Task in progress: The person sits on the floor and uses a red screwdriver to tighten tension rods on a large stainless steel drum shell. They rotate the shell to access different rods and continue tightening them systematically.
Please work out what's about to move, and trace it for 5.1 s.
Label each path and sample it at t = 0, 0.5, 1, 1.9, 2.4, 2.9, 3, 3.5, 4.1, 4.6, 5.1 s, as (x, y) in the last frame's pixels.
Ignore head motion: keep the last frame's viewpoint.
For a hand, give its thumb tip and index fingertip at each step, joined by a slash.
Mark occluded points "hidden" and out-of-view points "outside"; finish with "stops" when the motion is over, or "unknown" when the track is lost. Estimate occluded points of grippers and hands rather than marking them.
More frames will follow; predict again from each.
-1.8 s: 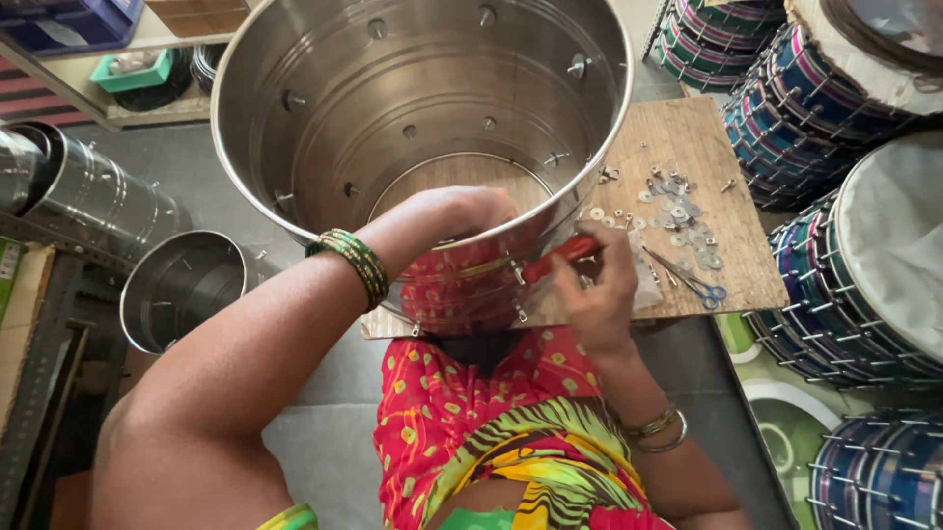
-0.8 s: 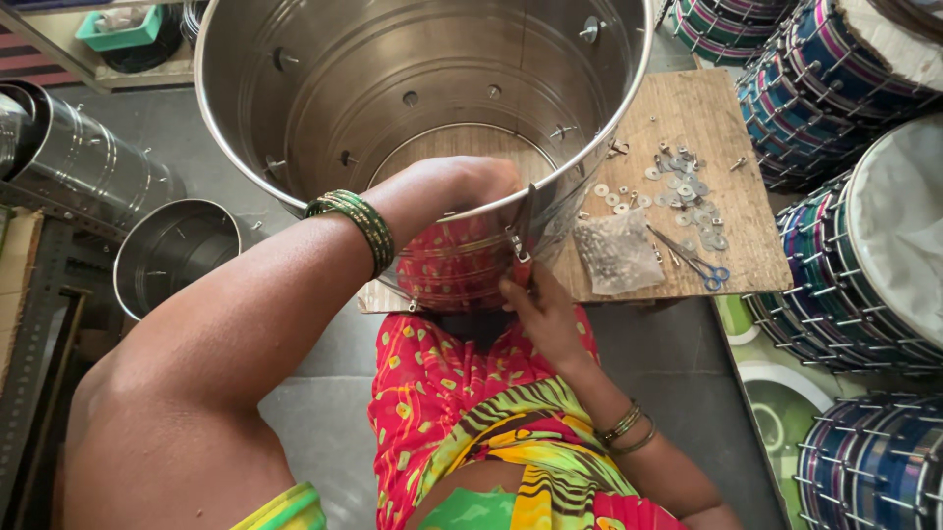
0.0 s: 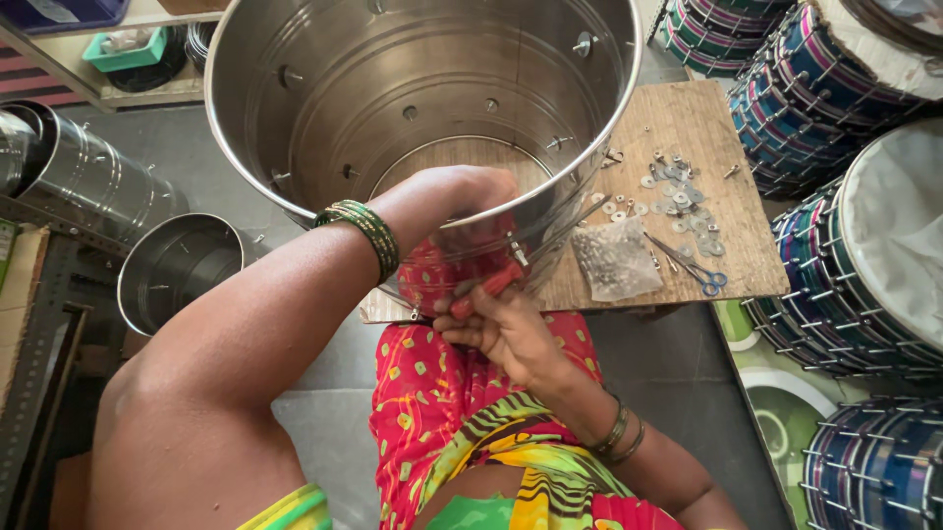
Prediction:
red-handled screwdriver: (517, 268) (521, 266) (522, 257) (513, 249) (532, 240) (598, 226) (598, 222) (744, 236) (779, 256) (770, 248) (760, 245)
large stainless steel drum shell: (435, 132) (432, 136) (429, 140) (426, 142) (426, 141) (435, 138) (438, 136) (425, 144) (424, 124) (435, 131) (416, 162)
left hand: (501, 256)/(494, 248) (505, 239)/(489, 241) (508, 230)/(494, 228) (516, 233)/(503, 228) (519, 235)/(510, 228) (512, 229)/(504, 223) (513, 227)/(505, 221) (519, 218)/(514, 214) (492, 220)/(485, 229) (549, 152)/(535, 156) (566, 196)/(534, 177)
right hand: (483, 287)/(464, 296) (495, 285)/(480, 274) (495, 270)/(493, 287) (505, 264)/(526, 226) (517, 252)/(568, 194) (602, 226)/(698, 177) (604, 215)/(700, 162) (766, 239)/(918, 188) (810, 258)/(929, 209) (803, 248)/(930, 196) (787, 243)/outside

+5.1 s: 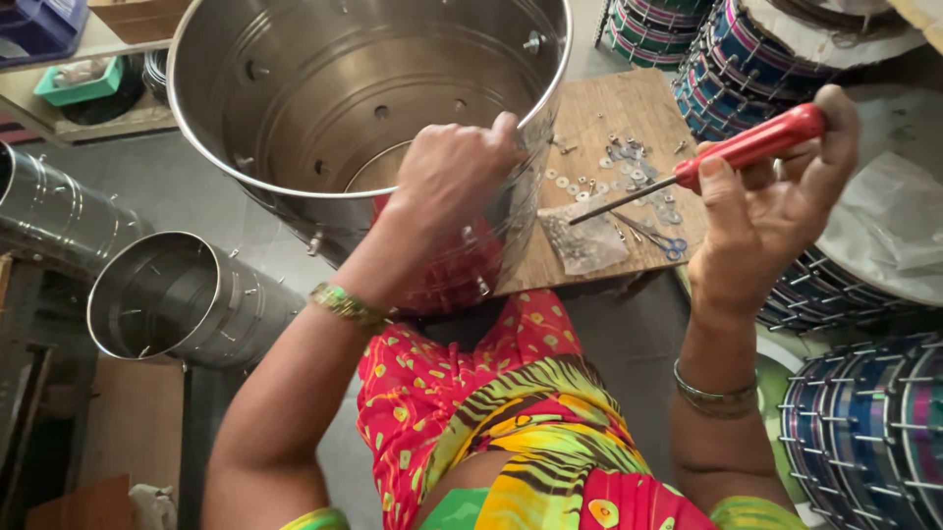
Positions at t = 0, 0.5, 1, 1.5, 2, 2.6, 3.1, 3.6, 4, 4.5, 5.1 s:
red-handled screwdriver: (690, 174) (619, 167) (570, 157) (569, 196) (524, 249) (499, 210) (569, 180) (531, 237) (522, 251) (503, 214) (556, 157)
large stainless steel drum shell: (386, 132) (373, 140) (361, 137) (359, 141) (358, 139) (344, 137) (353, 123) (357, 118) (380, 134) (367, 127) (368, 125)
left hand: (523, 154)/(494, 141) (459, 207)/(400, 211) (457, 202)/(401, 210) (451, 207)/(397, 216) (452, 201)/(395, 208) (454, 200)/(399, 207) (453, 204)/(397, 213) (455, 194)/(398, 207) (489, 164)/(489, 164) (498, 191)/(497, 180) (503, 190)/(501, 182)
right hand: (711, 169)/(826, 115) (632, 162)/(722, 114) (581, 153)/(627, 99) (587, 181)/(589, 172) (500, 287)/(515, 263) (483, 213)/(498, 186) (592, 136)/(591, 135) (519, 264)/(522, 251) (488, 303)/(526, 259) (479, 259)/(477, 235) (575, 107)/(581, 97)

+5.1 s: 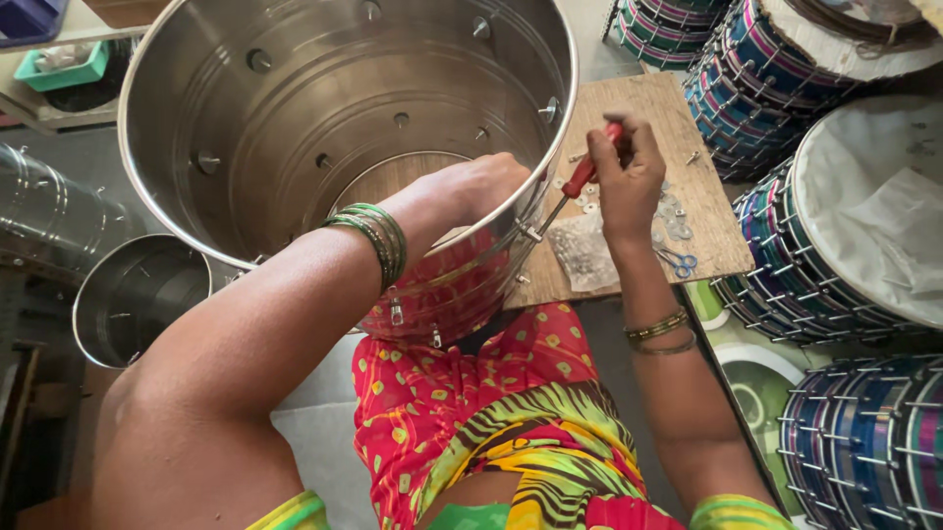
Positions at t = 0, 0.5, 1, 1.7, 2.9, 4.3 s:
red-handled screwdriver: (572, 190) (541, 254) (518, 285) (513, 282) (550, 218) (770, 206)
left hand: (514, 222)/(511, 212) (512, 221)/(512, 215) (497, 226)/(505, 207) (507, 226)/(505, 215) (515, 222)/(509, 217) (579, 139)/(574, 118)
right hand: (593, 139)/(599, 127) (556, 256)/(546, 247) (486, 336)/(526, 285) (456, 354)/(470, 323) (544, 181)/(571, 149) (879, 163)/(903, 119)

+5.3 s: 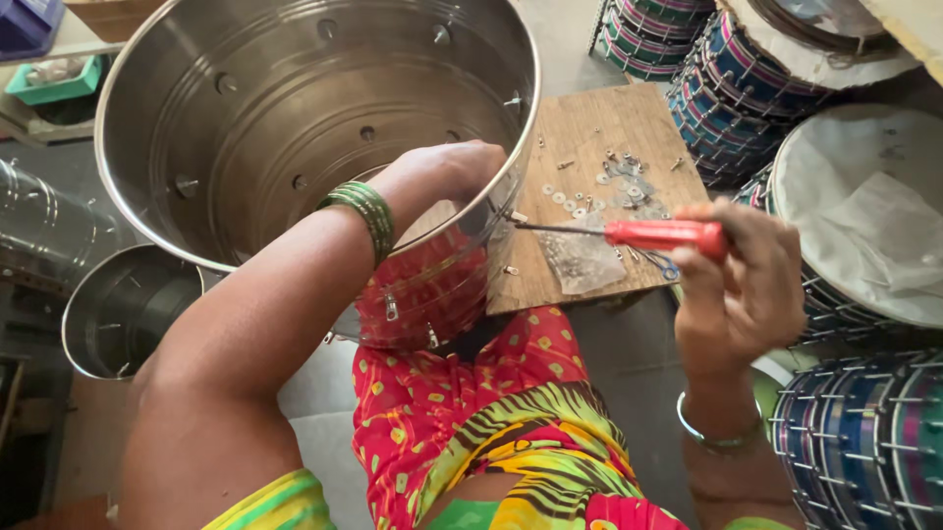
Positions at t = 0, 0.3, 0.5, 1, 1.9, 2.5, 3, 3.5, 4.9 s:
red-handled screwdriver: (616, 233) (611, 279) (609, 286) (565, 294) (496, 320) (548, 201) (544, 243) (509, 296) (517, 282)
left hand: (495, 209)/(484, 202) (488, 220)/(489, 207) (486, 223)/(490, 216) (490, 221)/(496, 224) (482, 222)/(489, 224) (497, 230)/(503, 224) (492, 233)/(500, 233) (491, 224)/(490, 230) (487, 237)/(495, 236)
right hand: (680, 243)/(718, 214) (661, 312)/(704, 287) (666, 325)/(708, 306) (585, 351)/(608, 342) (489, 400)/(480, 392) (583, 163)/(587, 149) (560, 247)/(557, 237) (487, 347)/(510, 308) (500, 316)/(518, 288)

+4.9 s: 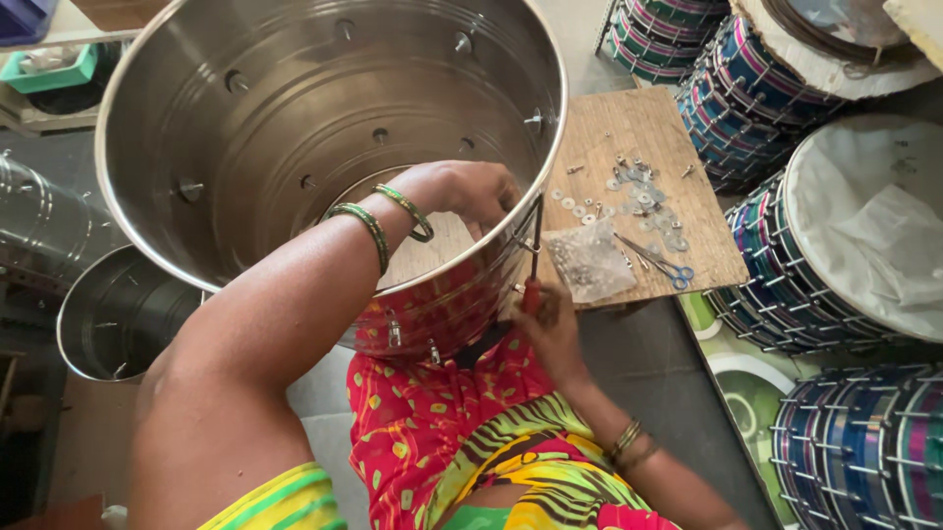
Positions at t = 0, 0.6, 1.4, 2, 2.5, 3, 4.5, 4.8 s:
red-handled screwdriver: (532, 283) (538, 278) (566, 236) (538, 271) (528, 258) (520, 272) (560, 214) (569, 204)
left hand: (508, 236)/(515, 236) (511, 236)/(519, 235) (508, 251)/(526, 244) (508, 257)/(521, 244) (498, 226)/(498, 207) (500, 222)/(504, 203) (509, 238)/(514, 219) (508, 239)/(509, 222)
right hand: (514, 315)/(533, 289) (508, 329)/(524, 313) (589, 207)/(579, 201) (539, 285)/(534, 290) (532, 264)/(517, 280) (527, 270)/(505, 306) (576, 191)/(587, 174) (602, 159)/(607, 148)

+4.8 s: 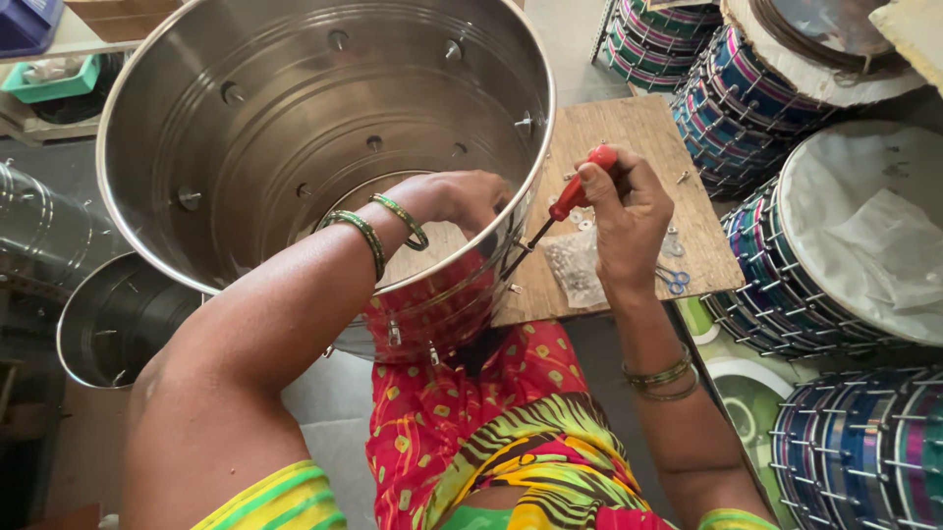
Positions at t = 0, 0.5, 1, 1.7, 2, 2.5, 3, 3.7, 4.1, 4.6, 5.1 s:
red-handled screwdriver: (558, 212) (554, 208) (526, 269) (512, 296) (520, 282) (542, 220) (551, 224) (517, 285) (514, 296) (512, 298) (512, 281)
right hand: (590, 168)/(594, 157) (579, 164)/(575, 160) (528, 291)/(522, 281) (478, 377)/(495, 332) (487, 340)/(507, 303) (547, 197)/(563, 180) (573, 200)/(570, 197) (497, 330)/(504, 307) (488, 356)/(521, 302) (475, 384)/(487, 345) (477, 355)/(486, 310)

